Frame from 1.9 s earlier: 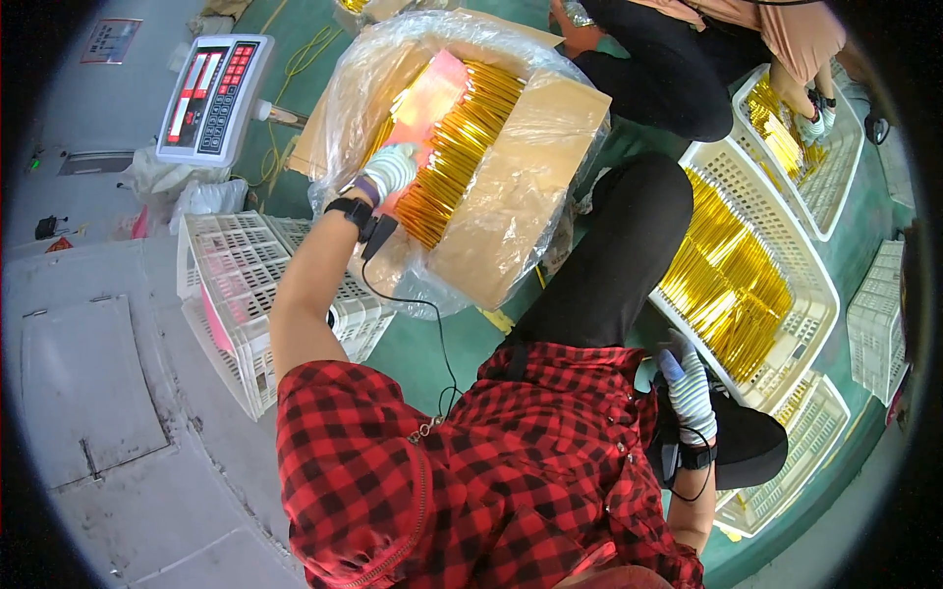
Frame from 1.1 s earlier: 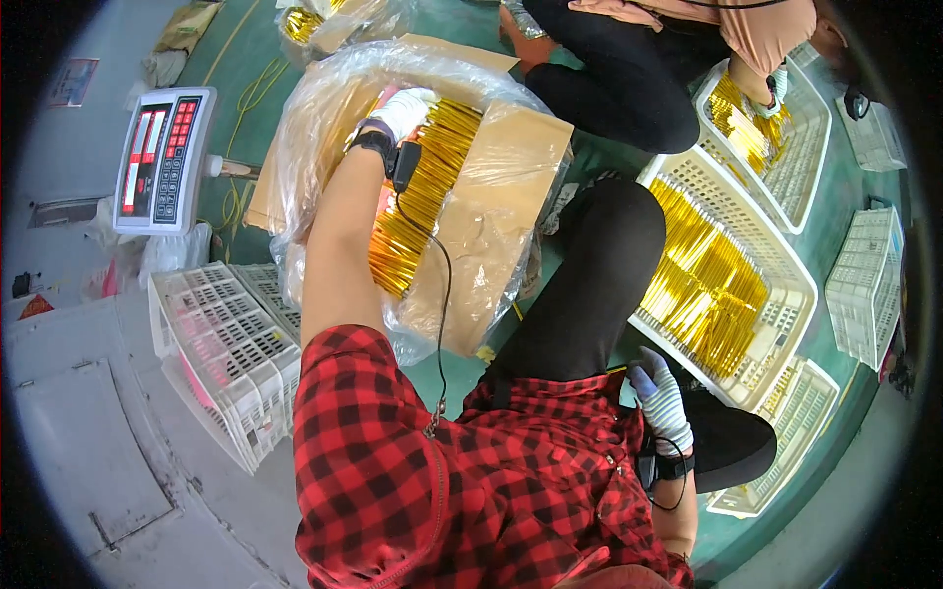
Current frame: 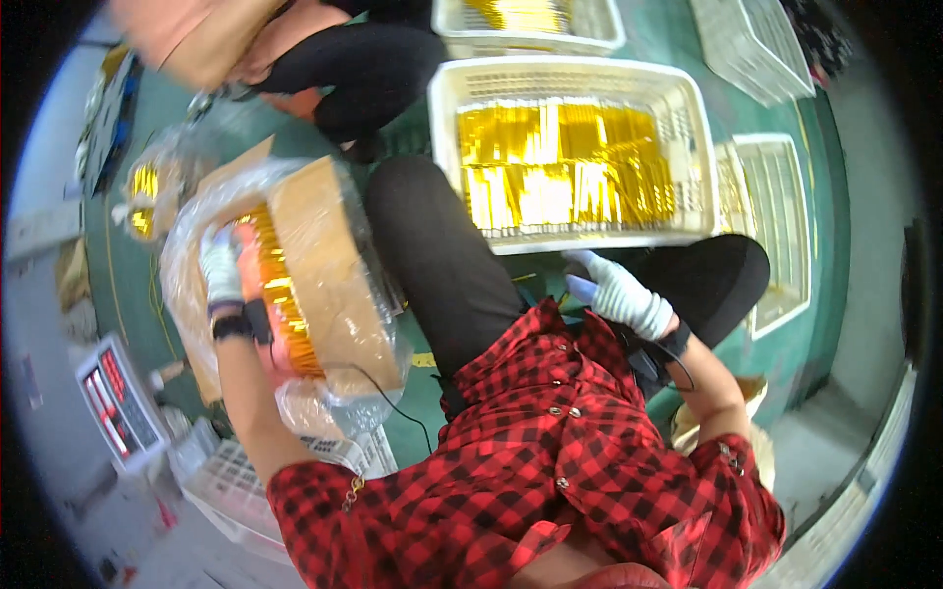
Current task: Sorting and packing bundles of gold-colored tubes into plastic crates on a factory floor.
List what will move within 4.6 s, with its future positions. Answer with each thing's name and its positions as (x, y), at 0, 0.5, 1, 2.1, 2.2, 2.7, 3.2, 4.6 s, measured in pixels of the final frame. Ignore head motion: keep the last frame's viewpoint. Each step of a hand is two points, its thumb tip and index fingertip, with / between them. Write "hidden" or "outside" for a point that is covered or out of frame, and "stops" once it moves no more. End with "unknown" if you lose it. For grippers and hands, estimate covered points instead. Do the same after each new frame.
left hand: (220, 234)/(219, 223) (559, 163)/(557, 130) (539, 184)/(545, 177) (560, 191)/(554, 171) (560, 191)/(554, 171) (548, 193)/(543, 170) (555, 197)/(545, 182) (565, 182)/(559, 162)
right hand: (568, 284)/(564, 257) (584, 195)/(588, 178) (641, 187)/(653, 180) (613, 277)/(609, 252) (614, 277)/(610, 252) (616, 274)/(614, 246) (614, 284)/(613, 259) (614, 282)/(610, 254)

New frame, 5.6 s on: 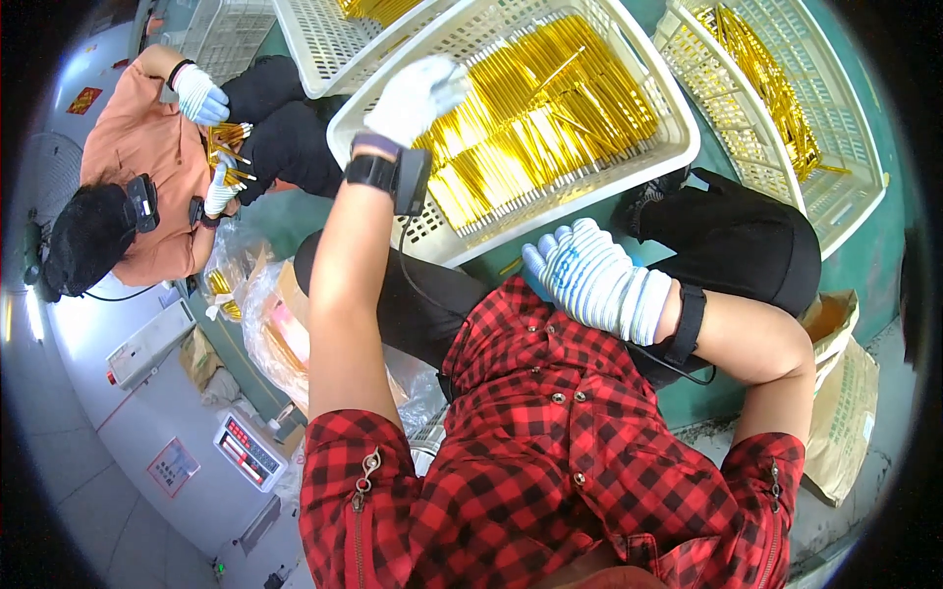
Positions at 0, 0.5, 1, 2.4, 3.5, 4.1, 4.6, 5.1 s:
bundle of gold tubes: hidden hidden hidden (610, 130) (519, 263) (518, 314) (520, 307) (512, 294)
left hand: (446, 62)/(457, 58) (475, 176)/(447, 174) (544, 162)/(524, 150) (595, 145)/(598, 142) (510, 241)/(530, 222) (490, 317)/(513, 295) (491, 303)/(514, 284) (525, 294)/(528, 252)
right hand: (548, 268)/(551, 258) (549, 196)/(549, 169) (613, 130)/(628, 95) (607, 148)/(613, 123) (500, 274)/(491, 242) (532, 313)/(518, 296) (536, 301)/(521, 285) (501, 314)/(503, 263)

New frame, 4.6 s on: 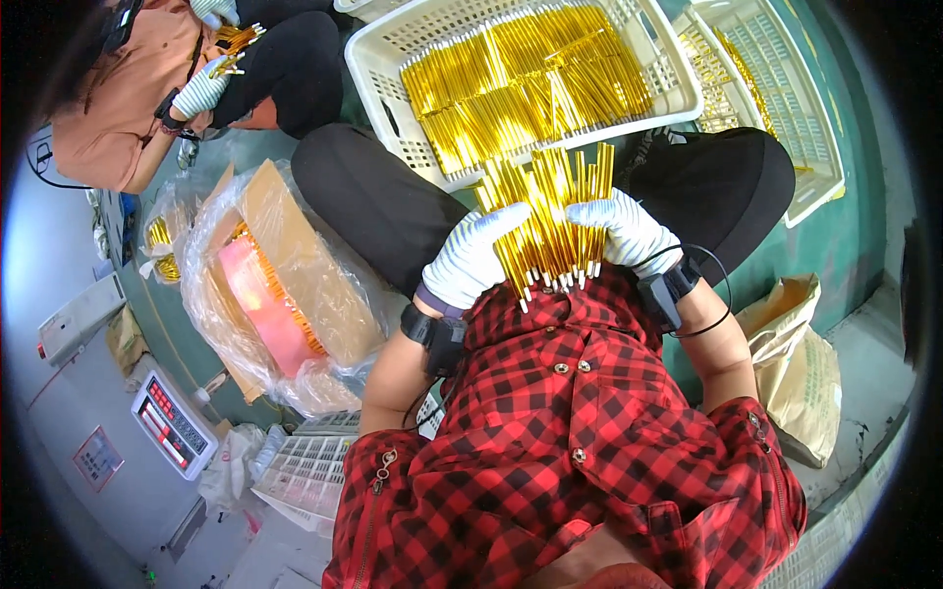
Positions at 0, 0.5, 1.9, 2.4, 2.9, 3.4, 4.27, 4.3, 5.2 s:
bundle of gold tubes: (548, 219) (541, 205) (555, 192) (550, 222) (546, 166) (440, 198) (339, 285) (335, 290) (340, 302)
left hand: (517, 213)/(540, 199) (558, 204)/(555, 170) (549, 228)/(548, 171) (563, 230)/(564, 201) (576, 192)/(553, 150) (468, 230)/(431, 159) (349, 296)/(332, 256) (339, 298)/(337, 270) (356, 307)/(308, 253)
right hand: (571, 210)/(550, 198) (532, 221)/(534, 172) (560, 196)/(530, 179) (540, 259)/(531, 240) (545, 236)/(546, 212) (481, 288)/(480, 276) (386, 320)/(410, 308) (377, 320)/(404, 307) (355, 331)/(406, 337)

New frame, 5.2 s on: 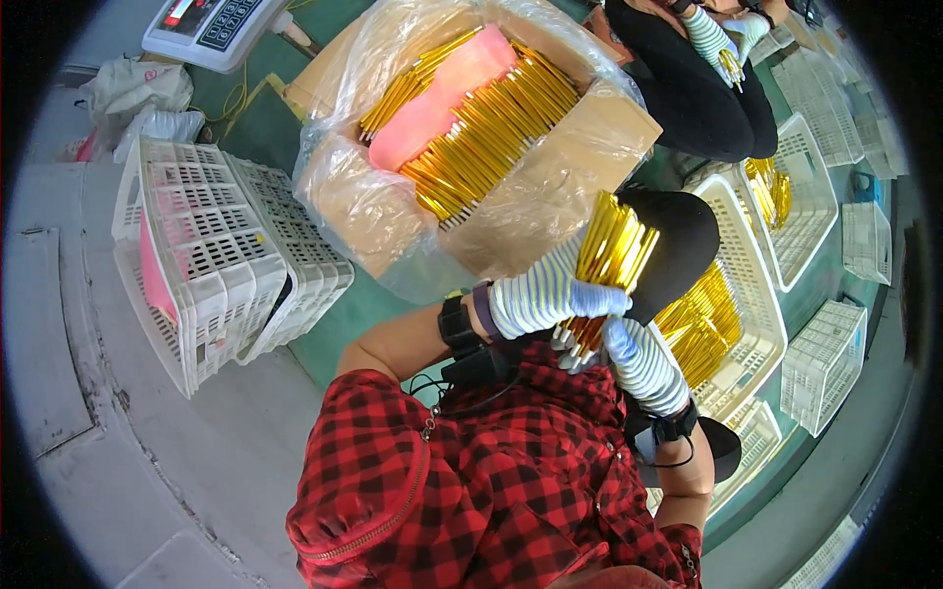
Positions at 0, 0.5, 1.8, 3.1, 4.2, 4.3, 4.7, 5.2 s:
bundle of gold tubes: (606, 275) (600, 252) hidden hidden hidden hidden hidden hidden
left hand: (623, 306)/(631, 222) (600, 295)/(623, 216) (572, 337)/(585, 310) (527, 135)/(545, 120) (624, 302)/(637, 298) (624, 306)/(637, 300) (641, 327)/(652, 313) (631, 320)/(638, 309)
right hand: (615, 320)/(574, 341) (611, 306)/(595, 296) (629, 308)/(611, 276) (629, 374)/(625, 346) (644, 400)/(649, 377) (642, 399)/(648, 379) (641, 395)/(647, 373) (643, 395)/(650, 371)

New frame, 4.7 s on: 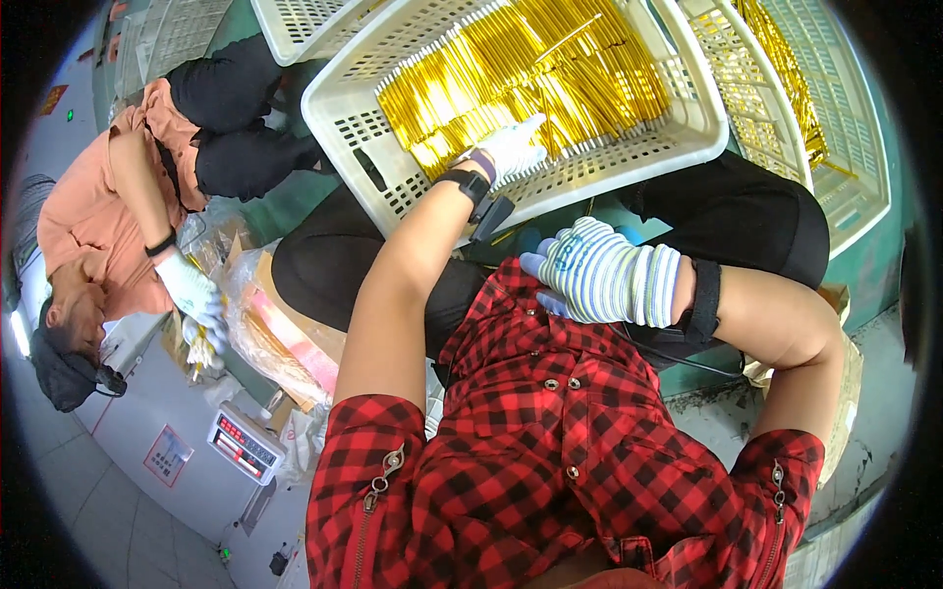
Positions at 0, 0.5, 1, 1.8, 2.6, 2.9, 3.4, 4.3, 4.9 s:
left hand: (545, 153)/(540, 118) (540, 157)/(536, 130) (557, 150)/(553, 125) (544, 153)/(543, 124) (547, 105)/(534, 82) (544, 100)/(537, 82) (549, 107)/(536, 78) (545, 94)/(536, 98) outside

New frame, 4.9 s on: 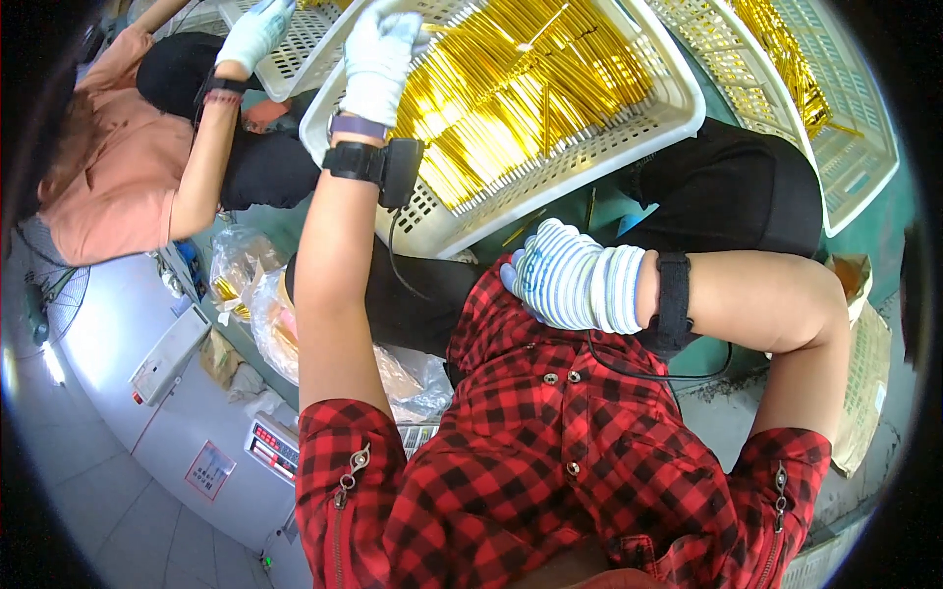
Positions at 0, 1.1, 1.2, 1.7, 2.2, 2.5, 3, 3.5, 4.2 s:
left hand: (414, 20)/(406, 5) (514, 136)/(525, 117) (512, 137)/(520, 123) (519, 107)/(505, 126) (518, 116)/(507, 125) (506, 119)/(493, 94) (515, 114)/(495, 94) (513, 112)/(495, 97) (519, 106)/(509, 102)
right hand: (535, 291)/(536, 275) (530, 278)/(528, 256) (531, 282)/(528, 265) (518, 282)/(525, 276) (530, 281)/(533, 275) (531, 284)/(530, 278) (532, 287)/(532, 280) (524, 288)/(526, 279) (529, 281)/(533, 274)

